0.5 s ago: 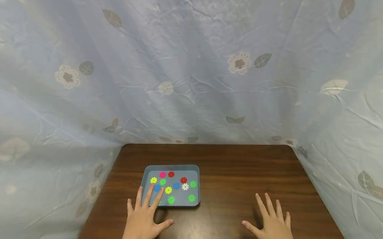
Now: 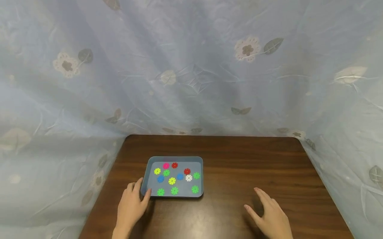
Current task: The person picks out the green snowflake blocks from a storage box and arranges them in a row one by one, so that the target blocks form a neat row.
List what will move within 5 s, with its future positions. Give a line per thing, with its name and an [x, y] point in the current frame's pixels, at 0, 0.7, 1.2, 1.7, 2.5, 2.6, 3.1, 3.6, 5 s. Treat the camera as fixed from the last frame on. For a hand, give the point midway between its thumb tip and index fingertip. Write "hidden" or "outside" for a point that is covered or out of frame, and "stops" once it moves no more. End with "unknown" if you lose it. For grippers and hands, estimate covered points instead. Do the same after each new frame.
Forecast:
green snowflake block: [195, 189] [195, 189] [195, 189] [194, 189] [193, 188] [194, 184] [211, 164] [219, 167] hidden
left hand: [147, 183] [143, 191] [142, 192] [142, 192] [143, 191] [143, 190] [143, 188] [144, 191] [143, 191]
right hand: [248, 196] [205, 179] [197, 189] [197, 187] [195, 186] [195, 183] [211, 163] [219, 166] [198, 163]

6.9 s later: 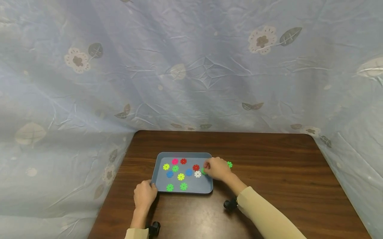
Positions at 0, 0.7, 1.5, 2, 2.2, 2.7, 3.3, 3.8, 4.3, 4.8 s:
green snowflake block: [204, 171] [223, 157] [239, 164] stops
right hand: [205, 168] [223, 155] [239, 162] [239, 163] [239, 162] [227, 160] [198, 169] [186, 180] [184, 187] [183, 186]

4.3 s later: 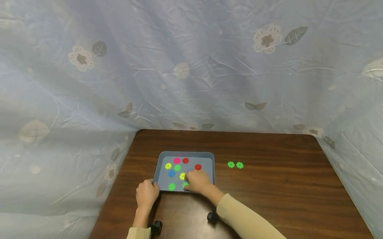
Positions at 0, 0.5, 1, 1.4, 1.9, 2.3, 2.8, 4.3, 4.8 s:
green snowflake block: [185, 185] [185, 185] [188, 186] [195, 171] [216, 160] [236, 157] [247, 164] stops
right hand: [186, 186] [185, 186] [187, 183] [196, 169] [216, 158] [236, 155] [248, 161] [215, 161] [185, 172]

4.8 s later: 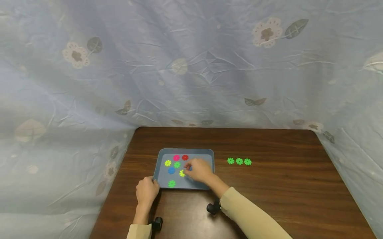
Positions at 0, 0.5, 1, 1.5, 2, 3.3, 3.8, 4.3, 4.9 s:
green snowflake block: [172, 184] [172, 184] [171, 185] [171, 184] [170, 185] [187, 171] [209, 157] [234, 151] [256, 159]
right hand: [184, 170] [174, 183] [172, 184] [173, 184] [171, 182] [188, 169] [210, 156] [235, 150] [256, 158]

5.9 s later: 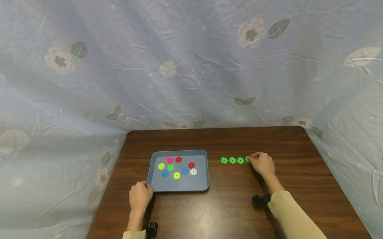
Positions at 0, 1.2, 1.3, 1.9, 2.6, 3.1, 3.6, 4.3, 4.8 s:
green snowflake block: [171, 167] [171, 167] [171, 167] [171, 167] [170, 168] [171, 167] [179, 160] [215, 150] [246, 152]
right hand: [248, 158] [184, 160] [180, 162] [172, 168] [171, 169] [172, 167] [179, 157] [216, 148] [247, 150]

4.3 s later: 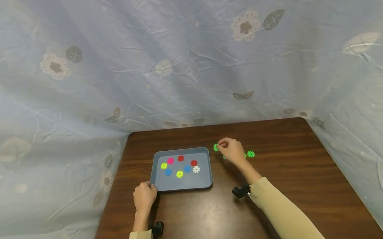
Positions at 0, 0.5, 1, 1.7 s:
green snowflake block: [216, 147] [248, 147] [259, 153] [259, 153]
right hand: [217, 145] [248, 145] [260, 150] [260, 151]

